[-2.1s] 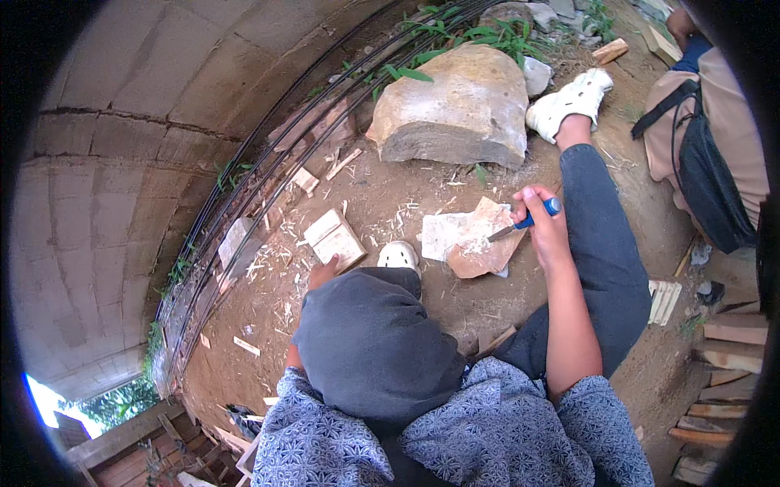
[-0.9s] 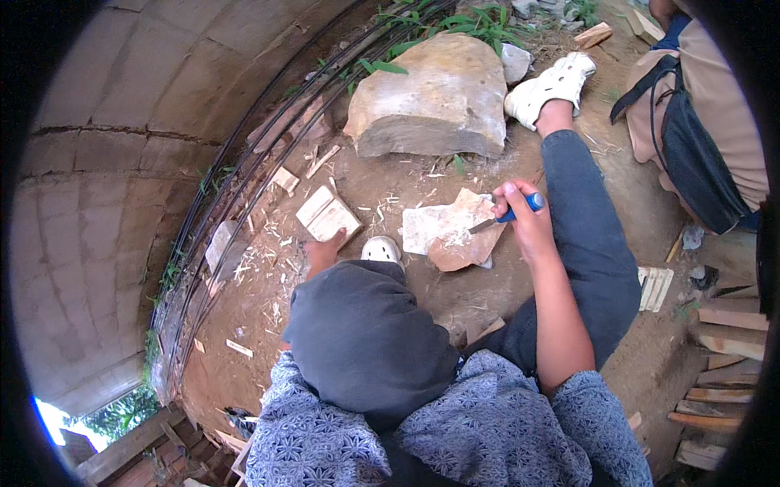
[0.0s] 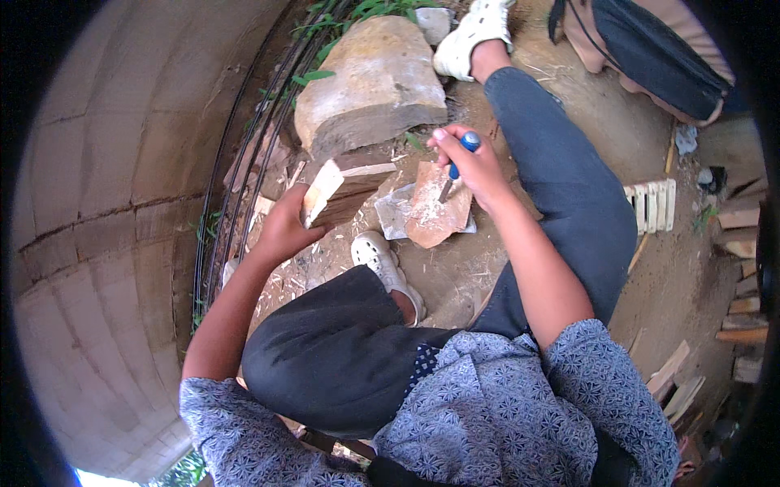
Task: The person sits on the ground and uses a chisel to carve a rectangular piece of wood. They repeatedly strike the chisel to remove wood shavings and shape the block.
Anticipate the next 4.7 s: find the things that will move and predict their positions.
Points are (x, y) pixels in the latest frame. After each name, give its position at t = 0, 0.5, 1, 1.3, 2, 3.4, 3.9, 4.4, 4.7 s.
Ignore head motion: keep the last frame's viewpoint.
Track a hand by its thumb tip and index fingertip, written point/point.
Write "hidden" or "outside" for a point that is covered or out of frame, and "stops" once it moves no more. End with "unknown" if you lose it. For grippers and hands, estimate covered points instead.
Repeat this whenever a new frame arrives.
blue-handled chisel: (456, 167) (461, 163) (485, 151) (493, 151) (482, 162) (487, 164) (485, 161) (491, 150) (474, 160)
rectangular wooden block: (344, 192) (402, 215) (405, 210) (412, 207) stops
left hand: (327, 228)/(316, 197) (390, 249)/(387, 208) (400, 233)/(394, 209) (414, 230)/(408, 206) stops
right hand: (436, 133)/(432, 144) (439, 127)/(446, 154) (476, 105)/(485, 146) (490, 104)/(496, 141) (469, 125)/(479, 155) (480, 127)/(486, 151) (478, 120)/(485, 146) (478, 106)/(496, 134) (460, 127)/(470, 147)

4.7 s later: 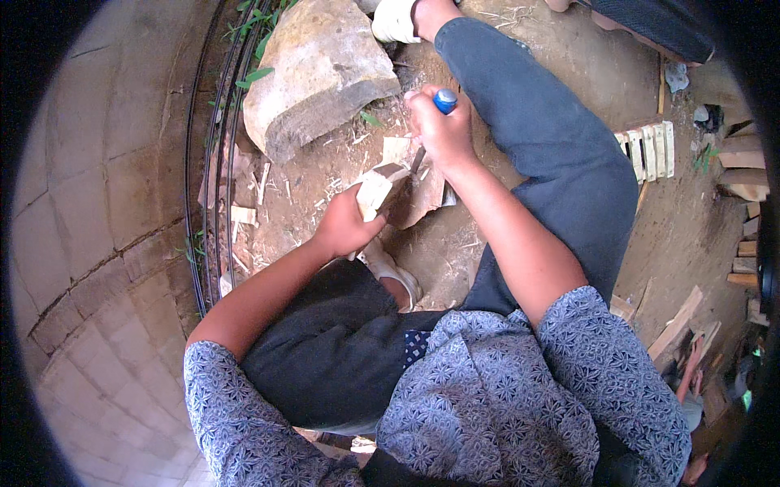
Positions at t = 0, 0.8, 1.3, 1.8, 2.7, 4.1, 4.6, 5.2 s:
right hand: (407, 97)/(422, 117) (396, 103)/(411, 124) (401, 88)/(418, 115) (394, 106)/(415, 131) (400, 103)/(416, 125) (409, 84)/(432, 114) (415, 73)/(439, 111) (400, 100)/(422, 131)

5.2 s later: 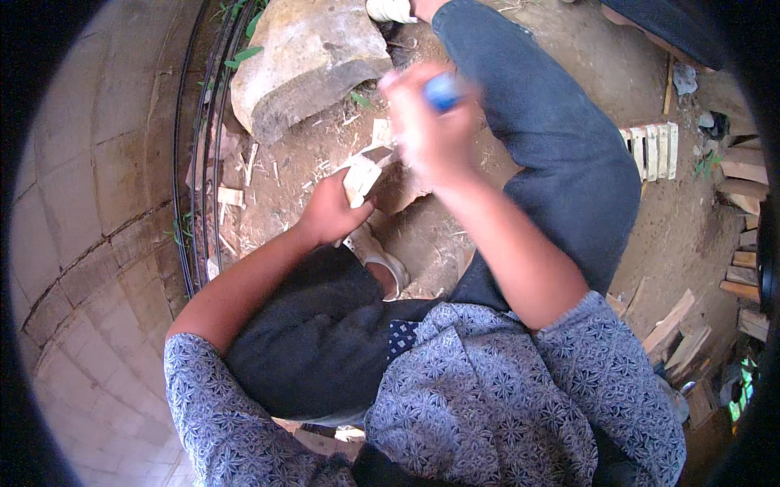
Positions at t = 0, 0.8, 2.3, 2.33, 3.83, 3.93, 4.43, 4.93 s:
blue-handled chisel: (419, 124) (433, 103) (417, 115) (423, 110) (408, 114) (426, 108) (429, 102) (432, 99)
right hand: (387, 81)/(409, 115) (408, 49)/(434, 90) (391, 67)/(414, 102) (394, 60)/(419, 98) (374, 77)/(401, 107) (391, 61)/(418, 99) (391, 62)/(413, 91) (395, 63)/(417, 93)

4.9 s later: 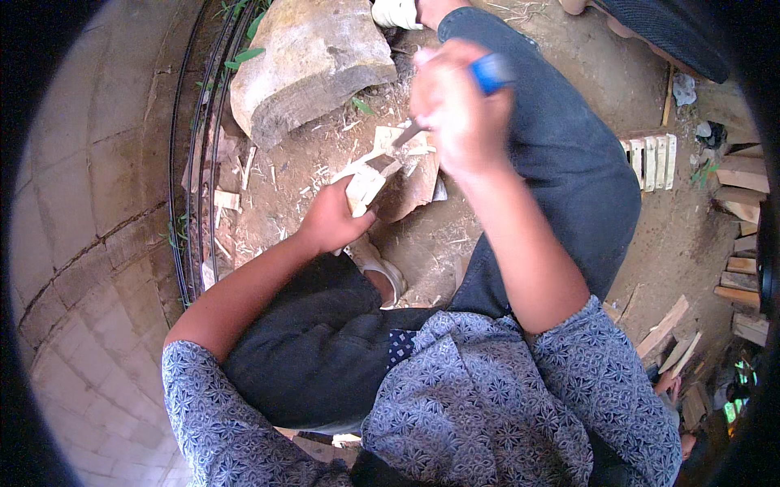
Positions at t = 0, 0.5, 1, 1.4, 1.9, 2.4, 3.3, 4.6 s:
blue-handled chisel: (444, 108) (412, 138) (414, 131) (411, 132) (428, 127) (429, 132) (441, 112) (422, 131)
right hand: (408, 70)/(428, 101) (388, 98)/(407, 126) (392, 93)/(408, 115) (387, 98)/(403, 118) (409, 78)/(427, 108) (404, 80)/(421, 107) (409, 63)/(433, 96) (400, 86)/(418, 113)

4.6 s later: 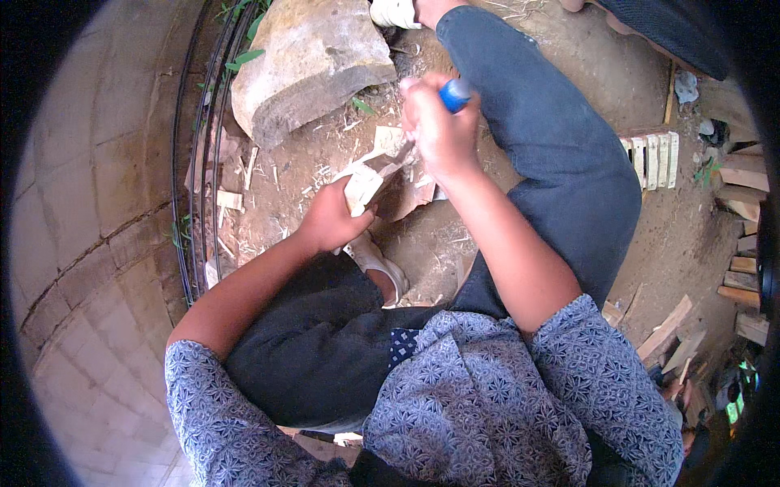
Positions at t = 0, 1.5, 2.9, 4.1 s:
blue-handled chisel: (425, 128) (430, 116) (431, 179) (404, 220)
rectangular wooden block: (368, 184) (366, 179) (284, 268) (341, 188)
left hand: (372, 208)/(364, 182) (376, 201)/(361, 172) (337, 334)/(303, 311) (309, 194)/(327, 185)
right hand: (404, 83)/(421, 110) (410, 70)/(423, 88) (426, 194)/(417, 170) (402, 231)/(389, 205)

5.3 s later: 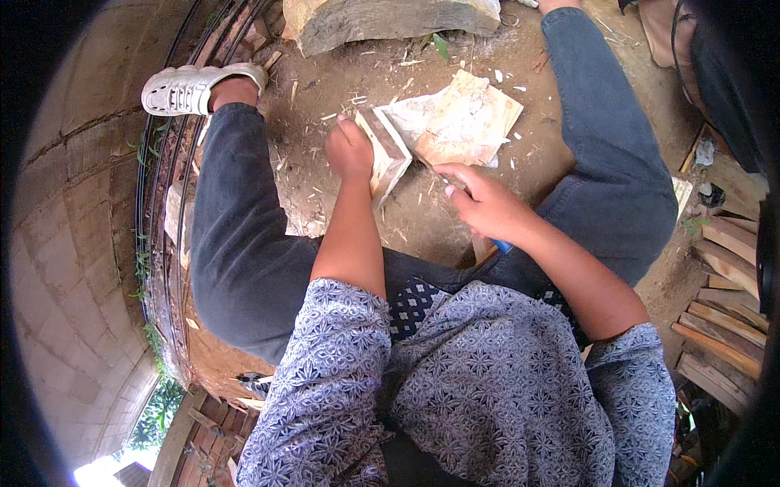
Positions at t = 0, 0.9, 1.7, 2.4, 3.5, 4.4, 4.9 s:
blue-handled chisel: (463, 198) (460, 169) (473, 159) (447, 145) (484, 91) (505, 102) (623, 122)
rectangular wooden block: (381, 152) (377, 153) (380, 154) (378, 154) (421, 144) (421, 160) (429, 168)
left hand: (342, 117)/(354, 134) (344, 119)/(352, 131) (345, 121)/(352, 132) (345, 122)/(351, 131) (411, 94)/(421, 104) (433, 149)/(400, 130) (463, 145)/(432, 132)
right hand: (448, 191)/(434, 171) (439, 160)/(418, 141) (451, 153)/(429, 142) (431, 143)/(413, 130) (441, 146)/(455, 106) (503, 100)/(502, 86) (635, 66)/(605, 109)

